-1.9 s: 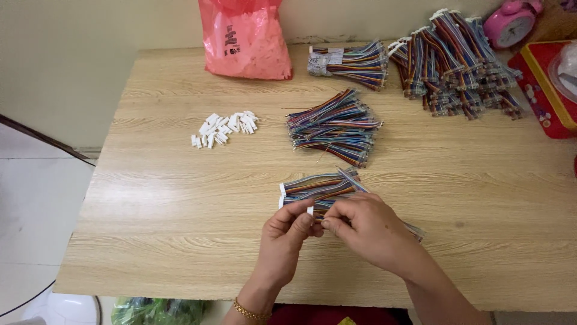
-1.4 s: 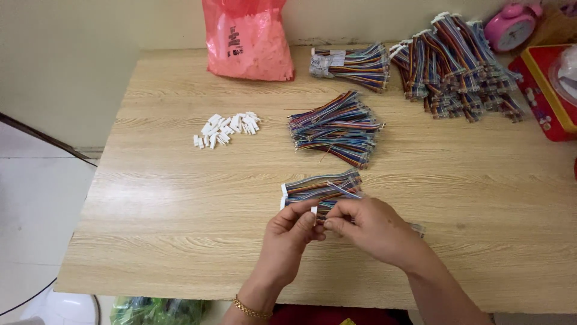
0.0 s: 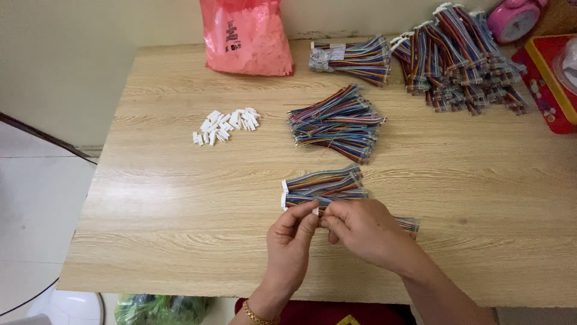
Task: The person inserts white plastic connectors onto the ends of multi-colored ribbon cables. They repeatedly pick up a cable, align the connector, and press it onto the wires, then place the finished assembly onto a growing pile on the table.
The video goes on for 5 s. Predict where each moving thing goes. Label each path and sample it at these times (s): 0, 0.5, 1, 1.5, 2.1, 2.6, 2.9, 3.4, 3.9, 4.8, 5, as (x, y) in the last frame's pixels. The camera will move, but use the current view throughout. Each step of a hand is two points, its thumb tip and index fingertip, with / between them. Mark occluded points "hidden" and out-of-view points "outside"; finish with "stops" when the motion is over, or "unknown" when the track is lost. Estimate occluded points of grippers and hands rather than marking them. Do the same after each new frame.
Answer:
multi-colored ribbon cable: (365, 218) (367, 222) (361, 219) (355, 218) (350, 216) (341, 205) (316, 198) (326, 192) (318, 197) stops
white plastic connector: (316, 212) (316, 212) (310, 209) (306, 211) (305, 209) (297, 206) (261, 198) hidden hidden hidden hidden
left hand: (314, 219)/(317, 207) (314, 215)/(319, 204) (308, 213)/(312, 202) (303, 215)/(308, 203) (302, 215)/(307, 203) (294, 213)/(299, 201) (261, 202)/(263, 189) (289, 204)/(287, 197) (344, 210)/(348, 207) (330, 201)/(336, 201) (329, 201)/(336, 197)
right hand: (325, 221)/(330, 230) (325, 222)/(329, 227) (321, 220)/(326, 227) (318, 226)/(325, 228) (315, 222)/(321, 229) (318, 211)/(320, 213) (357, 199)/(353, 199) (354, 196)/(354, 204) (351, 203)/(351, 209) stops

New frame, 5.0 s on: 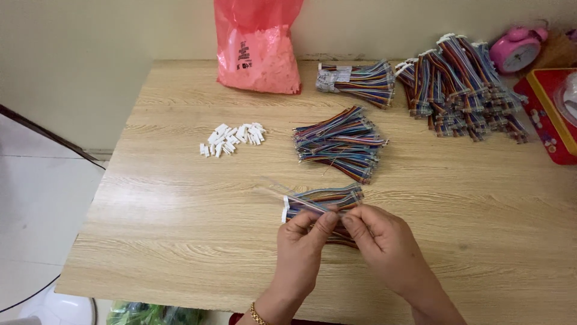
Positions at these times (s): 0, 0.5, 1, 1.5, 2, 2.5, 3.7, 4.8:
multi-colored ribbon cable: (317, 209) (319, 214) (327, 219) (330, 219) (326, 221) (327, 224) (326, 230) (324, 231)
left hand: (330, 216)/(337, 213) (315, 208)/(322, 213) (293, 200)/(300, 208) (311, 210)/(314, 222) (315, 214)/(322, 215) (318, 215)/(323, 216) (310, 216)/(316, 220) (308, 212)/(318, 222)
right hand: (348, 218)/(349, 223) (360, 221)/(360, 227) (378, 227)/(378, 234) (341, 218)/(340, 206) (325, 221)/(328, 218) (333, 221)/(332, 225) (334, 226)/(337, 227) (329, 227)/(331, 226)

